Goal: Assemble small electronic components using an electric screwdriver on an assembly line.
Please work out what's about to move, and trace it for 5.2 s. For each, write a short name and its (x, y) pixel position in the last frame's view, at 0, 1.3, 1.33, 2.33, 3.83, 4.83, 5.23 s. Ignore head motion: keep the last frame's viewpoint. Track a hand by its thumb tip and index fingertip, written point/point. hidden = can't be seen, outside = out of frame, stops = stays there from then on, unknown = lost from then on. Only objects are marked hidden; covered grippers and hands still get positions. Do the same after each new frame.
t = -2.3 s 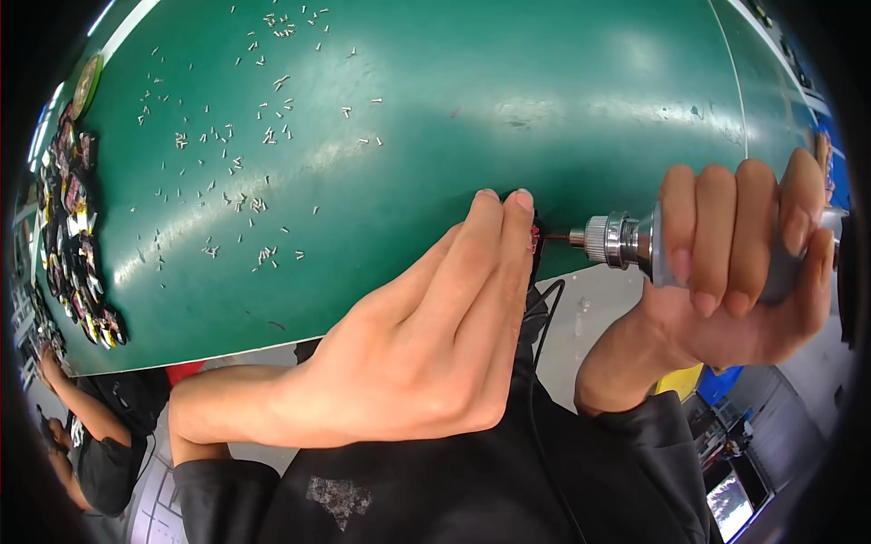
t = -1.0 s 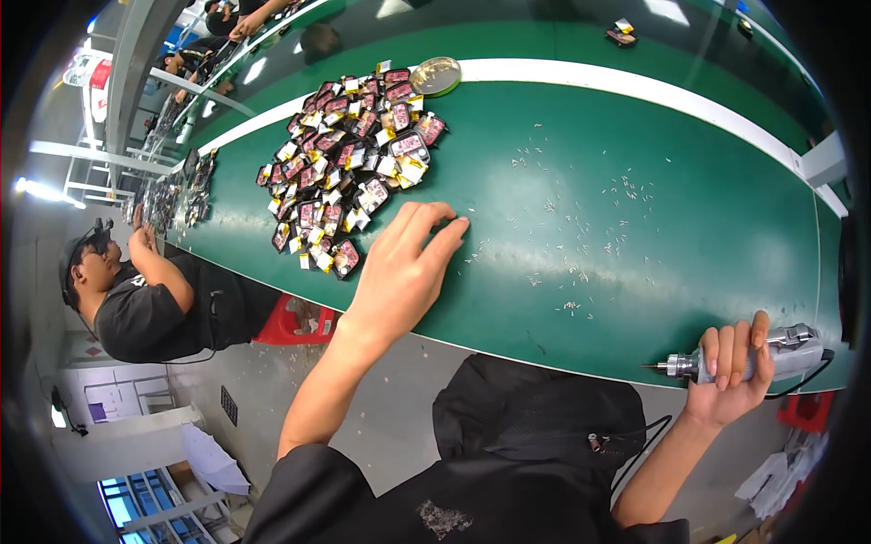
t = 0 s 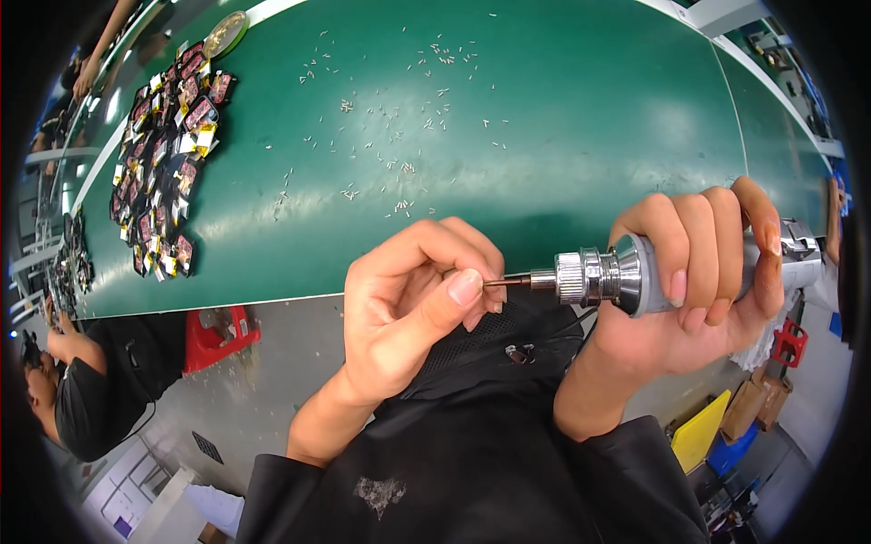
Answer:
grey electric screwdriver: (687, 269) (690, 218) (694, 216) (682, 212) (729, 264) (697, 215) (710, 206)
small black and pink electronic component: hidden outside outside outside (603, 223) (589, 226) (580, 218)
tiny silver screw: (486, 283) (524, 229) (530, 227) hidden hidden hidden hidden
left hand: (473, 276)/(483, 280) (438, 152)/(451, 139) (420, 127)/(435, 115) (447, 7)/outside (526, 262)/(561, 228) (534, 266)/(556, 235) (518, 270)/(548, 228)
right hand: (783, 264)/(772, 248) (742, 182)/(737, 173) (733, 188)/(727, 182) (681, 198)/(672, 199) (795, 252)/(778, 246) (765, 190)/(744, 198) (739, 179)/(722, 197)

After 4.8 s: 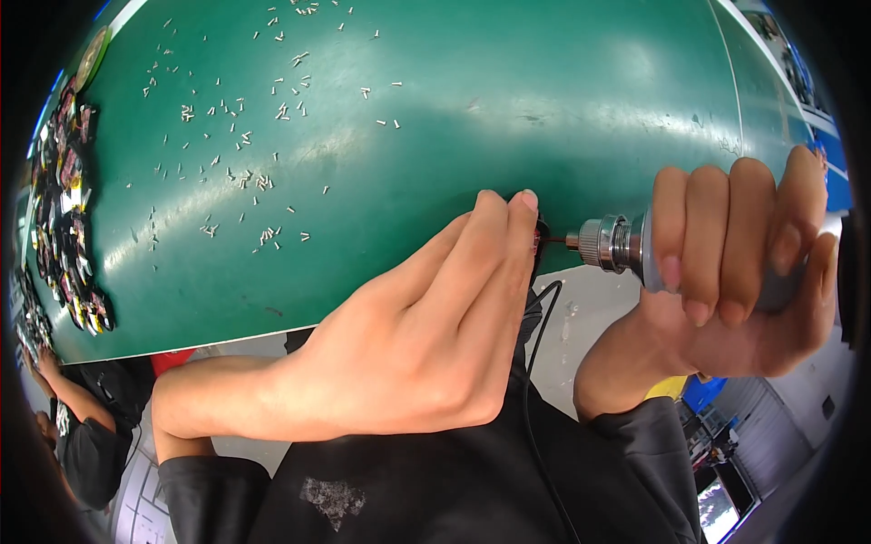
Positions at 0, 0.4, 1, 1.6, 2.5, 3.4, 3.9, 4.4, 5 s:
grey electric screwdriver: (714, 248) (748, 265) (698, 221) (667, 232) (671, 364) (664, 328) (678, 220) (678, 209) (656, 309)
small black and pink electronic component: (539, 242) (522, 239) hidden hidden hidden hidden hidden hidden hidden
tiny silver screw: hidden hidden hidden hidden (368, 361) (411, 320) (455, 234) (455, 254) (462, 374)
left hand: (465, 277)/(492, 237) (444, 283)/(481, 228) (56, 234)/(34, 205) (139, 188)/(130, 176) (344, 360)/(358, 348) (387, 316)/(395, 306) outside unknown
right hand: (822, 248)/(792, 249) (809, 244)/(767, 245) (746, 209)/(737, 184) (701, 203)/(696, 187) (803, 376)/(806, 346) (781, 312)/(783, 286) (704, 187)/(693, 184) (684, 188)/(674, 180) (673, 282)/(667, 286)

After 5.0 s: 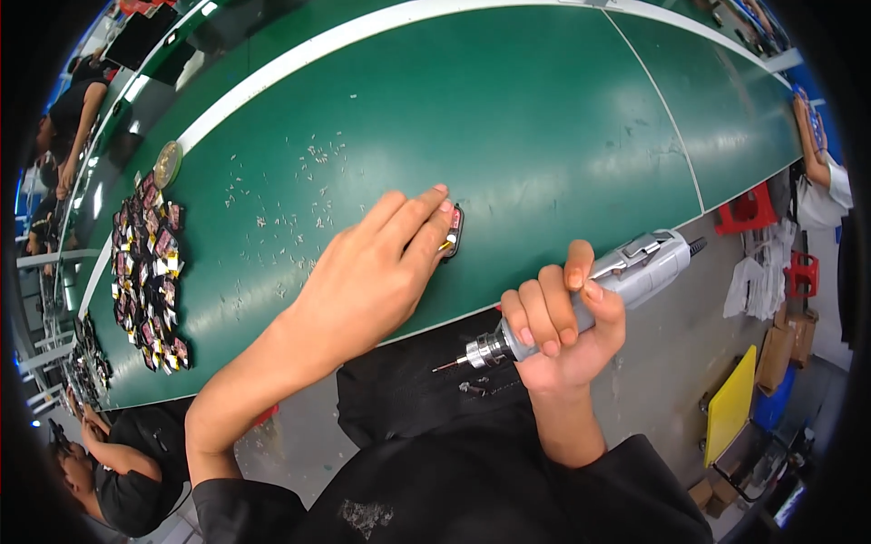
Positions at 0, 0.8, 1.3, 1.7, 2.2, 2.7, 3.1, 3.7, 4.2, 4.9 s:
grey electric screwdriver: (578, 306) (543, 313) (585, 253) (569, 257) (555, 242) (560, 210) (549, 227) (545, 238) (523, 271) (495, 310)
small black and pink electronic component: (450, 231) (461, 285) (461, 297) (465, 302) (459, 288) hidden hidden hidden hidden hidden
tiny silver screw: (435, 370) (454, 320) (465, 286) hidden hidden hidden hidden hidden hidden hidden
left hand: (423, 258)/(447, 210) (438, 314)/(457, 273) (435, 331)/(452, 288) (444, 326)/(455, 291) (450, 336)/(459, 292) (136, 281)/(121, 257) (228, 275)/(218, 257) (213, 269)/(205, 277) (311, 325)/(318, 331) (360, 337)/(368, 351)
right hand: (590, 282)/(579, 285) (543, 308)/(523, 306) (654, 202)/(617, 212) (616, 212)/(594, 234) (544, 246)/(550, 242) (598, 189)/(502, 117) (577, 191)/(544, 165) (571, 198)/(548, 181) (579, 218)/(556, 215) (557, 262)/(541, 262)

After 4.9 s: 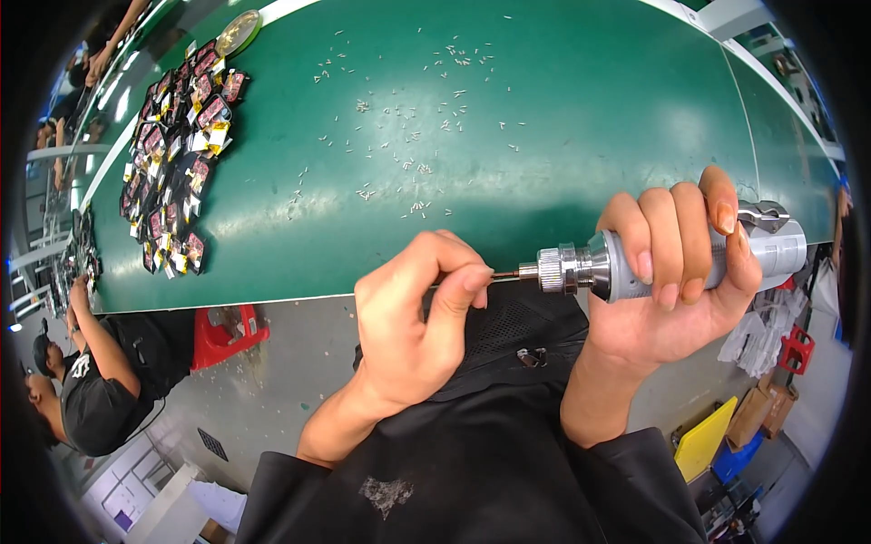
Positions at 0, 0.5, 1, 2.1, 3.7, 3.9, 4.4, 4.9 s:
grey electric screwdriver: (674, 260) (686, 221) (685, 214) (662, 297) (727, 221) (726, 223) (747, 213) (701, 206)
small black and pink electronic component: hidden outside outside (658, 187) (618, 216) (617, 221) (612, 223) hidden
tiny silver screw: (491, 275) (526, 230) (532, 229) (530, 336) (616, 215) hidden hidden hidden
left hand: (479, 259)/(476, 280) (449, 160)/(459, 151) outside (553, 204)/(591, 176) (536, 261)/(578, 225) (541, 260)/(581, 226) (559, 273)/(579, 233) (148, 151)/(132, 126)
right hand: (744, 230)/(732, 225) (726, 198)/(714, 196) (696, 197)/(684, 197) (659, 279)/(649, 284) (781, 206)/(759, 200) (775, 215)/(755, 220) (744, 211)/(727, 207) (720, 181)/(709, 171)

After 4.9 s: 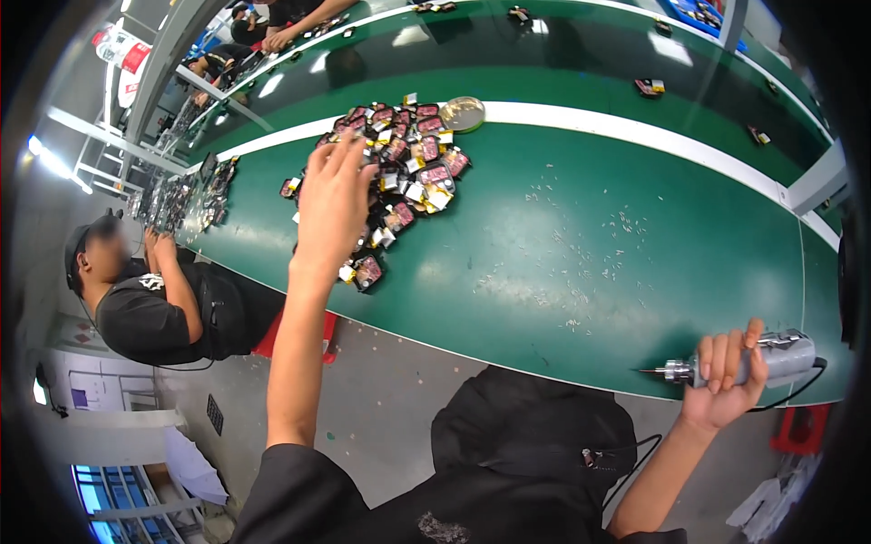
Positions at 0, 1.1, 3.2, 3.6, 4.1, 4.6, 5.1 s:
grey electric screwdriver: (740, 363) (728, 380) (736, 361) (738, 371) (709, 419) (703, 417) (716, 410)
small black and pink electronic component: hidden hidden (586, 74) (650, 142) (674, 370) (681, 373) (676, 378)
tiny silver screw: hidden hidden (640, 362) (636, 390) (627, 428) (652, 408) (674, 388)
left hand: (367, 171)/(362, 141) (574, 344)/(566, 353) (590, 82)/(569, 66) (639, 157)/(659, 139) (646, 363)/(684, 353) (649, 380)/(680, 362) (640, 384)/(674, 361)
right hand: (758, 346)/(752, 339) (763, 366)/(759, 358) (743, 349)/(736, 346) (745, 358)/(735, 361) (716, 412)/(710, 411) (687, 405)/(681, 398) (709, 413)/(701, 404)

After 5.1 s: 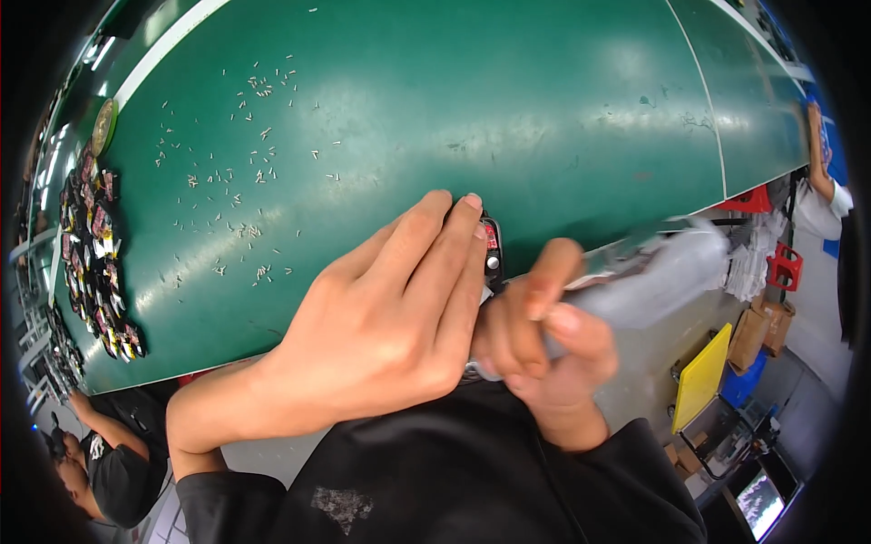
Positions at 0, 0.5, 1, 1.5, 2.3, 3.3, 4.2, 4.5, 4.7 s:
grey electric screwdriver: (592, 296) (676, 231) (652, 231) (667, 231) (601, 220) (570, 325) (539, 415) (599, 303) (597, 214)
small black and pink electronic component: (490, 253) (491, 263) (495, 262) (475, 235) hidden hidden hidden hidden hidden
tiny silver screw: (465, 303) (493, 247) hidden hidden hidden hidden hidden hidden hidden
tiny silver screw: hidden hidden hidden hidden hidden (328, 363) (357, 362) (333, 344) (373, 278)
left hand: (431, 288)/(464, 232) (424, 291)/(455, 246) (432, 290)/(454, 251) (435, 302)/(448, 249) (158, 293)/(142, 278) (309, 358)/(298, 364) (351, 358)/(348, 358) (313, 325)/(321, 300) (187, 160)/(192, 128)
right hand: (578, 309)/(554, 294) (782, 200)/(753, 182) (756, 217)/(720, 211) (686, 219)/(663, 203) (625, 183)/(613, 175) (701, 325)/(685, 279) (684, 482)/(701, 413) (718, 266)/(704, 228) (638, 174)/(619, 168)

